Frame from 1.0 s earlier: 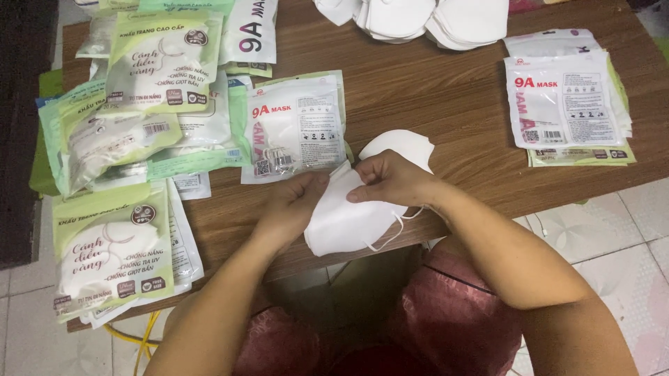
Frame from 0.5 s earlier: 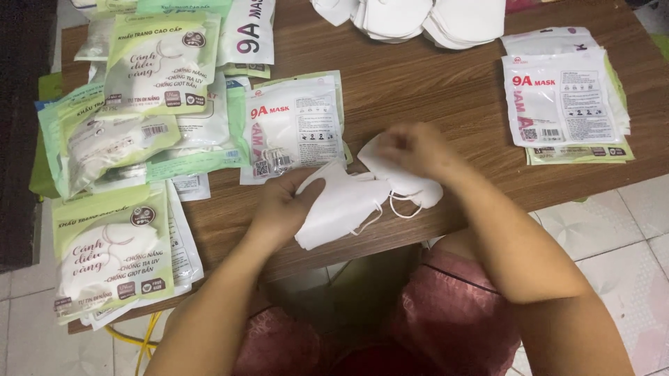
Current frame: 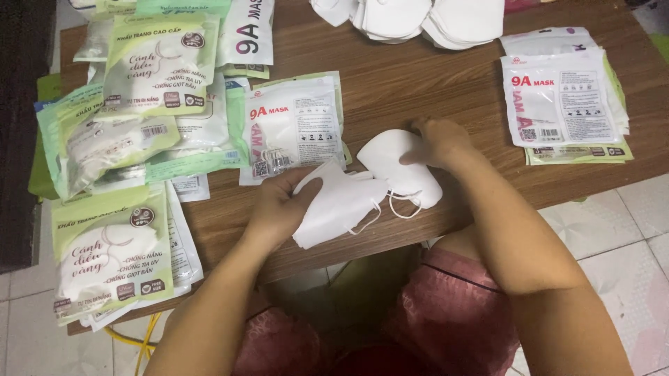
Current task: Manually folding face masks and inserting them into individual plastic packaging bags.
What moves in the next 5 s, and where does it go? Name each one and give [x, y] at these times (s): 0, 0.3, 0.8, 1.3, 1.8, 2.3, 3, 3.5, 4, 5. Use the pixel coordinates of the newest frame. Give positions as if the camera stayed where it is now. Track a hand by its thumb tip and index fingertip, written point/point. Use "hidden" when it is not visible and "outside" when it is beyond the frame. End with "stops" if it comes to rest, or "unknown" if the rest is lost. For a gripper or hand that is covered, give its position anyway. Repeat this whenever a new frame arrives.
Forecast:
white face mask: [399, 167] [400, 166] [394, 174] [380, 146] [351, 217] [343, 217] [330, 202] [329, 203] [324, 205] hidden
white face mask: hidden hidden hidden [402, 185] [402, 185] [402, 185] [402, 185] [398, 174] [400, 134] [344, 213]
right hand: [401, 160]/[417, 131] [408, 157]/[418, 126] [409, 167]/[412, 159] [408, 118]/[409, 111] [358, 195]/[365, 187] [349, 192]/[357, 187] [408, 163]/[418, 140] [407, 161]/[413, 145] [421, 106]/[423, 102] [346, 190]/[343, 159]

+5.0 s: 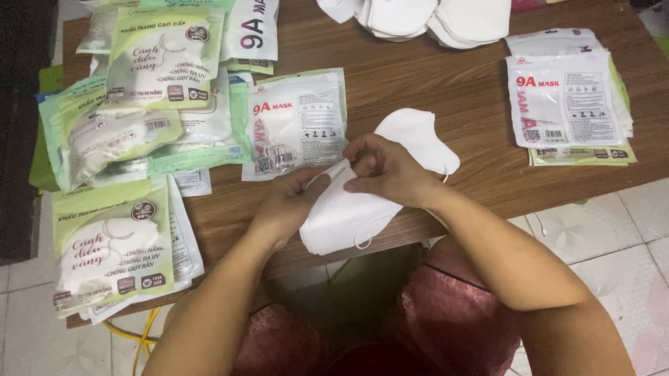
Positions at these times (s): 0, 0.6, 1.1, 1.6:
right hand: [348, 189]/[346, 158] [372, 150]/[372, 137] [417, 142]/[432, 116] [417, 142]/[426, 120]

